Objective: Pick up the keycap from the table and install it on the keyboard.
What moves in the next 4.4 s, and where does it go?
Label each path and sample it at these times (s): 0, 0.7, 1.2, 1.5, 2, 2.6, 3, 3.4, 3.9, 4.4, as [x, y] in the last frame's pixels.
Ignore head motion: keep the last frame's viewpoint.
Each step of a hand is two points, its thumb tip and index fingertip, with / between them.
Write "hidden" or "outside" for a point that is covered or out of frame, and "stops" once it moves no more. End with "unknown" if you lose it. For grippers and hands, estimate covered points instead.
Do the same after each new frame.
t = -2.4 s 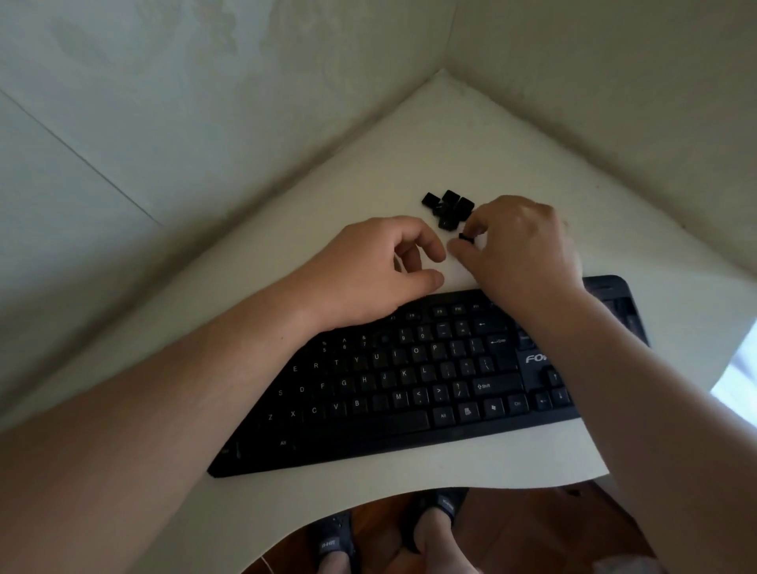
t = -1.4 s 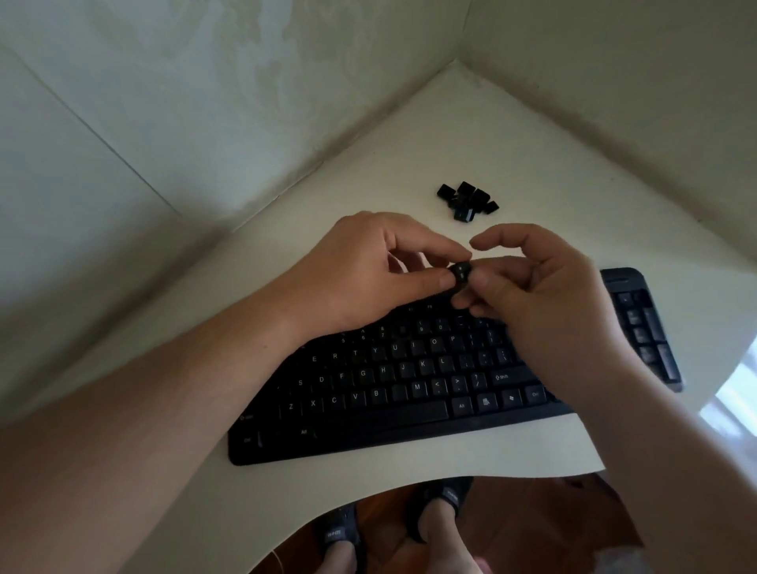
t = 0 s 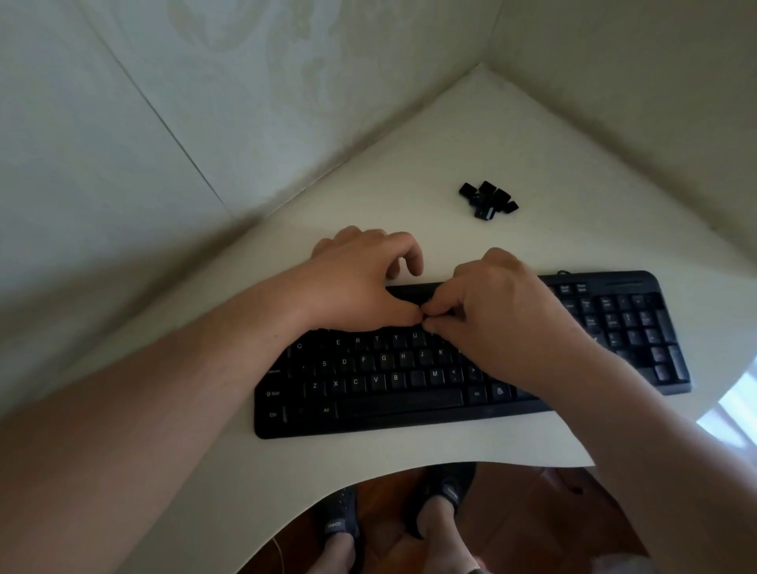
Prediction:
black keycap: [423, 315] [426, 320] [426, 313] [421, 316] [419, 317] [437, 282] [433, 308] [427, 316] [425, 315] [421, 320]
left hand: [428, 310]/[422, 269] [424, 311]/[428, 268] [431, 309]/[429, 266] [412, 319]/[425, 265] [413, 319]/[423, 266] [439, 276]/[433, 290] [426, 281]/[423, 278] [427, 311]/[419, 272] [430, 314]/[426, 262] [418, 319]/[424, 265]
right hand: [421, 321]/[419, 316] [439, 337]/[430, 317] [437, 330]/[431, 314] [428, 315]/[423, 314] [436, 318]/[428, 321] [444, 286]/[440, 275] [436, 315]/[431, 302] [425, 317]/[416, 309] [434, 315]/[434, 331] [430, 318]/[429, 315]

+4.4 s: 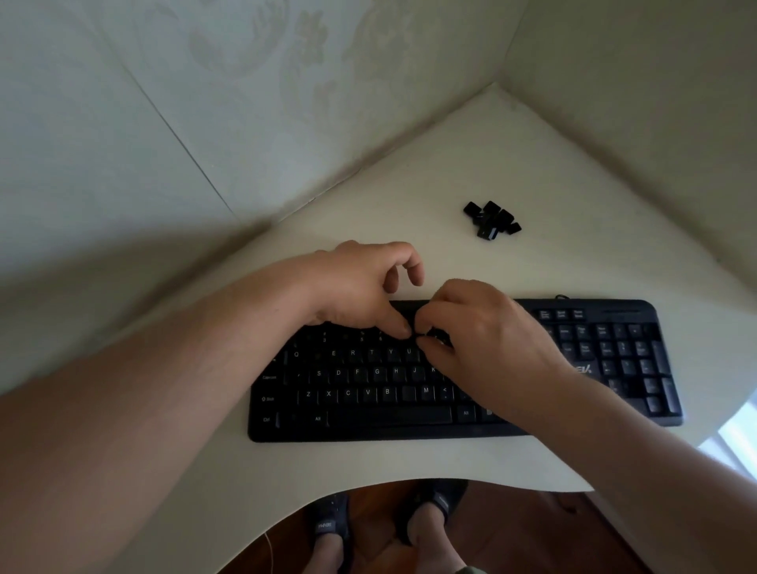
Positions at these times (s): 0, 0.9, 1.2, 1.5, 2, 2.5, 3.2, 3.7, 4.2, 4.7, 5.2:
black keycap: [416, 336] [427, 314] [422, 333] [418, 336] [420, 332] [418, 335] [418, 335] [418, 335] hidden hidden hidden
black keycap: [486, 232] [486, 232] [486, 232] [486, 232] [486, 232] [485, 233] [465, 260] [441, 287] [371, 295] [377, 329] [528, 334]
left hand: [413, 336]/[423, 283] [425, 307]/[421, 317] [415, 332]/[411, 296] [418, 333]/[413, 295] [422, 328]/[418, 295] [428, 245]/[428, 236] [458, 251]/[467, 240] [426, 276]/[435, 272] [361, 282]/[371, 264] [375, 315]/[387, 299] [517, 332]/[538, 320]
right hand: [425, 335]/[424, 332] [443, 314]/[447, 328] [432, 333]/[441, 347] [419, 333]/[424, 344] [421, 325]/[419, 332] [476, 234]/[486, 220] [468, 253]/[474, 236] [442, 303]/[444, 281] [373, 298]/[379, 303] [375, 341]/[378, 333] [527, 347]/[529, 339]

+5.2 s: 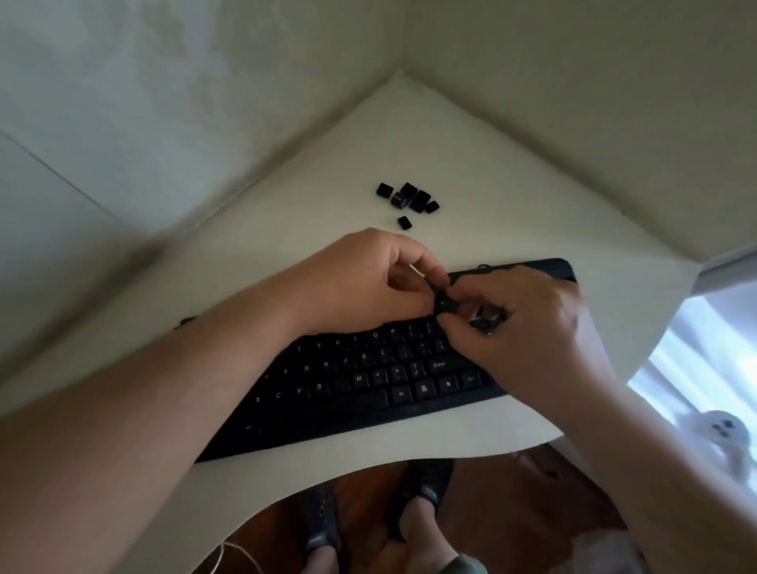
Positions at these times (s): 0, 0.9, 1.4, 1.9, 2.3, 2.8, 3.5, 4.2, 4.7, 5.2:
black keycap: [445, 304] [593, 280] [582, 278] [580, 274] [580, 274] [573, 272] [586, 255] [576, 280] [577, 279] [573, 268]
left hand: [435, 304]/[451, 288] [544, 255]/[553, 245] [576, 275]/[567, 267] [573, 276]/[566, 272] [577, 276]/[568, 269] [547, 273]/[569, 258] [584, 268]/[570, 270] [568, 276]/[559, 259] [571, 280]/[565, 255] [568, 277]/[568, 255]
right hand: [446, 316]/[446, 308] [597, 292]/[596, 278] [574, 291]/[580, 278] [573, 291]/[578, 275] [572, 287]/[589, 284] [575, 284]/[565, 267] [585, 260]/[591, 255] [572, 289]/[567, 275] [569, 289]/[579, 279] [575, 275]/[576, 269]

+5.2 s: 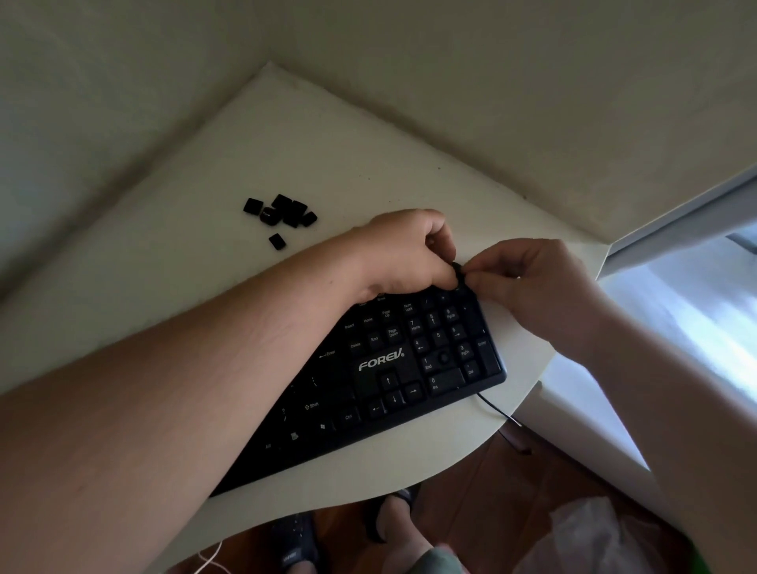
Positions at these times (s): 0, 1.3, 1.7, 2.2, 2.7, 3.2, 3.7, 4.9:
black keycap: [459, 275] [472, 273] [460, 294] stops
black keycap: [277, 241] [277, 241] [277, 241] [277, 241] [277, 241] [277, 241] hidden [274, 273]
left hand: [457, 283]/[454, 259] [468, 268]/[462, 280] [441, 282]/[449, 260] [451, 287]/[454, 259] [450, 289]/[455, 259] [445, 280]/[454, 260] [370, 248]/[401, 238] [257, 279]/[282, 272]
right hand: [466, 280]/[462, 274] [465, 284]/[470, 275] [469, 301]/[457, 286] [462, 295]/[456, 288] [465, 294]/[456, 288] [472, 309]/[450, 294] [462, 263]/[469, 265] [272, 287]/[275, 269]

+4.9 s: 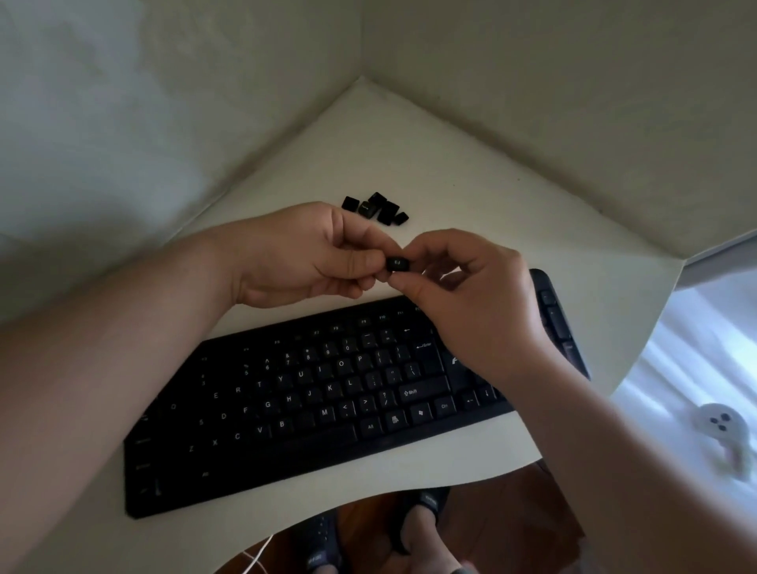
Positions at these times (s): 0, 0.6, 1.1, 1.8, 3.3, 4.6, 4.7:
black keycap: [397, 264] [367, 298] [356, 296] [251, 341] [239, 347] [274, 350] [274, 350]
black keycap: [401, 218] [401, 218] [401, 218] [401, 218] [401, 218] [354, 238] [336, 233]
left hand: [379, 268]/[404, 264] [354, 294]/[373, 310] [340, 293]/[360, 310] [191, 319]/[203, 310] [223, 352]/[228, 319] [328, 266]/[328, 229] [329, 263]/[326, 225]
right hand: [393, 276]/[403, 260] [364, 312]/[374, 293] [357, 302]/[367, 284] [231, 348]/[236, 342] [225, 353]/[226, 360] [342, 249]/[344, 215] [331, 236]/[330, 213]

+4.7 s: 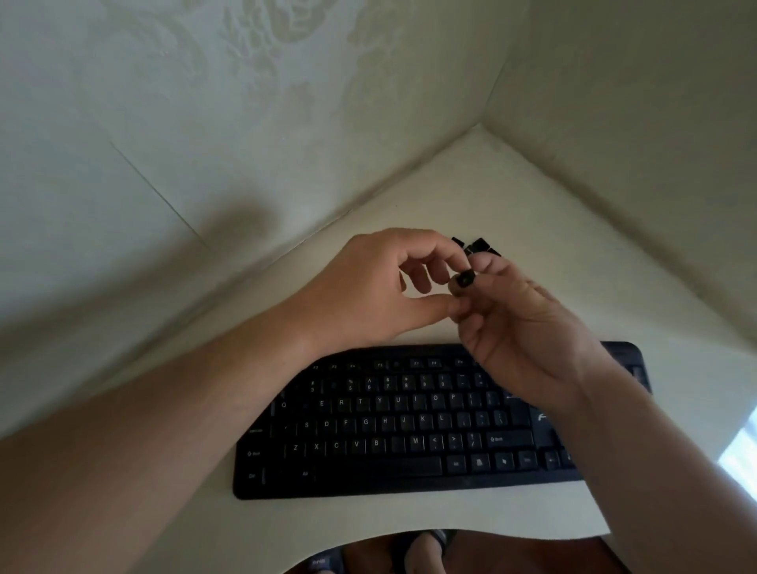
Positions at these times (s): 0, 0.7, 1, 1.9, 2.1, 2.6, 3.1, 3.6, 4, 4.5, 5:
black keycap: [465, 278] [419, 293] [358, 311] [307, 359] [307, 360] [308, 360] [307, 359] [334, 362] stops
black keycap: [470, 253] [470, 253] [470, 253] [470, 253] [470, 253] [470, 253] [470, 253] [470, 253] [475, 250] [430, 287] [403, 323]
left hand: [462, 307]/[466, 272] [408, 298]/[414, 290] [347, 318]/[353, 310] [292, 368]/[297, 355] [291, 369]/[298, 353] [276, 364]/[300, 342] [290, 366]/[301, 344] [311, 350]/[305, 334] [392, 287]/[389, 282] [402, 282]/[412, 282] [389, 321]/[391, 322]
right hand: [469, 284]/[472, 264] [423, 303]/[422, 287] [357, 322]/[350, 320] [295, 363]/[293, 361] [296, 368]/[293, 369] [302, 367]/[299, 372] [295, 355]/[295, 362] [372, 302]/[369, 297] [464, 252]/[464, 240] [424, 296]/[434, 247] [401, 333]/[407, 284]

